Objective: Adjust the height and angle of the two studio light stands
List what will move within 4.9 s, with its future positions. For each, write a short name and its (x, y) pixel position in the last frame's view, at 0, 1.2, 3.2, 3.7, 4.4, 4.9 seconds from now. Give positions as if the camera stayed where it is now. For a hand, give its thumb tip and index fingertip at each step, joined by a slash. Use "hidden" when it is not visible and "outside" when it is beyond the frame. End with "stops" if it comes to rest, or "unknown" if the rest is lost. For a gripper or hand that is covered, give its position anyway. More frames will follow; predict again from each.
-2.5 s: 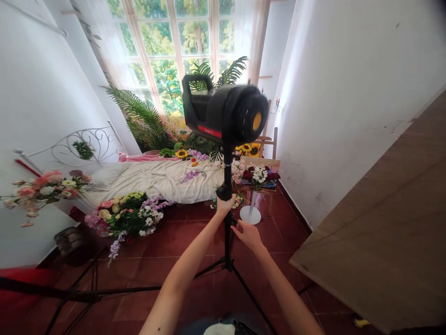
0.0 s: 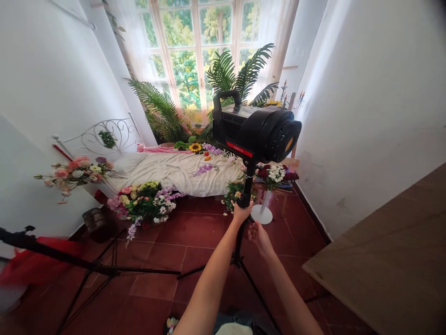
light stand with round black studio light: (49, 250) (49, 250) (49, 250) (49, 250) (49, 250) outside
left hand: (254, 203)/(252, 202) (253, 202)/(250, 202) (156, 249)/(159, 250) outside outside outside
right hand: (256, 220)/(252, 229) (250, 220)/(253, 220) (228, 226)/(238, 223) unknown

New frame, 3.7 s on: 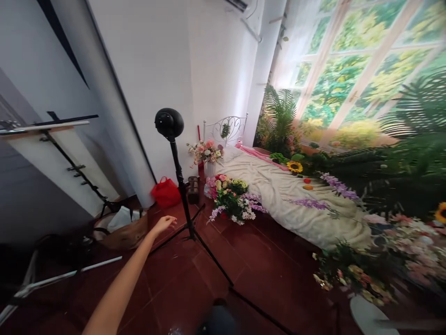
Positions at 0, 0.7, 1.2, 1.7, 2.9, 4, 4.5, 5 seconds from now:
light stand with round black studio light: (182, 186) (182, 186) (172, 155) (175, 162) (171, 156) (176, 162) (175, 155) (173, 135)
left hand: (179, 219)/(178, 221) (174, 162)/(171, 159) (177, 147)/(176, 153) (177, 149)/(175, 154) (176, 149)/(174, 155) (167, 163)/(171, 165) (173, 178)/(171, 174) (181, 171)/(178, 175)

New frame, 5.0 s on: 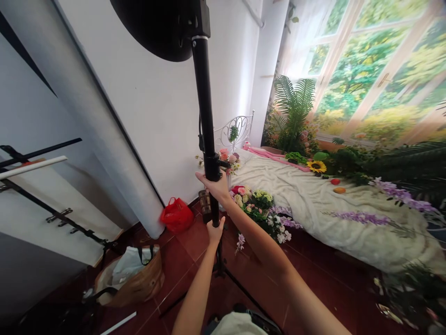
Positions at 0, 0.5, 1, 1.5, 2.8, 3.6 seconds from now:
right hand: (198, 173)/(204, 177) (206, 195)/(211, 187) (225, 223)/(223, 224) (228, 224)/(225, 224) (224, 224)/(222, 227) (218, 222)/(222, 228)

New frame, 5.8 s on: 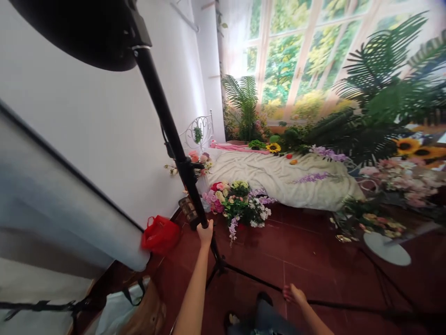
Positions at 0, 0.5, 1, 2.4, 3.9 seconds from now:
light stand with black and red boxy studio light: (362, 309) (362, 309) (362, 309) hidden outside
light stand with round black studio light: (188, 177) (177, 170) (310, 297) hidden hidden
left hand: (212, 220)/(210, 226) (219, 225)/(212, 226) (354, 301)/(353, 303) unknown

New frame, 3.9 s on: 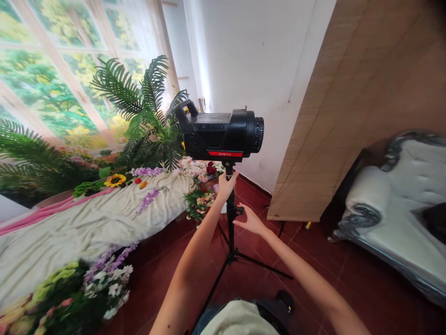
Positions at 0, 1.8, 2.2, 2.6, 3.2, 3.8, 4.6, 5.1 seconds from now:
light stand with black and red boxy studio light: (230, 194) (229, 157) (229, 154) stops
left hand: (238, 172)/(234, 180) (236, 198)/(237, 205) stops
right hand: (237, 222)/(238, 205) (222, 149)/(223, 143) (246, 208)/(241, 203) (242, 207)/(241, 201) (241, 209)/(242, 203) (239, 208)/(239, 209) (240, 204)/(241, 210) (243, 203)/(244, 212)

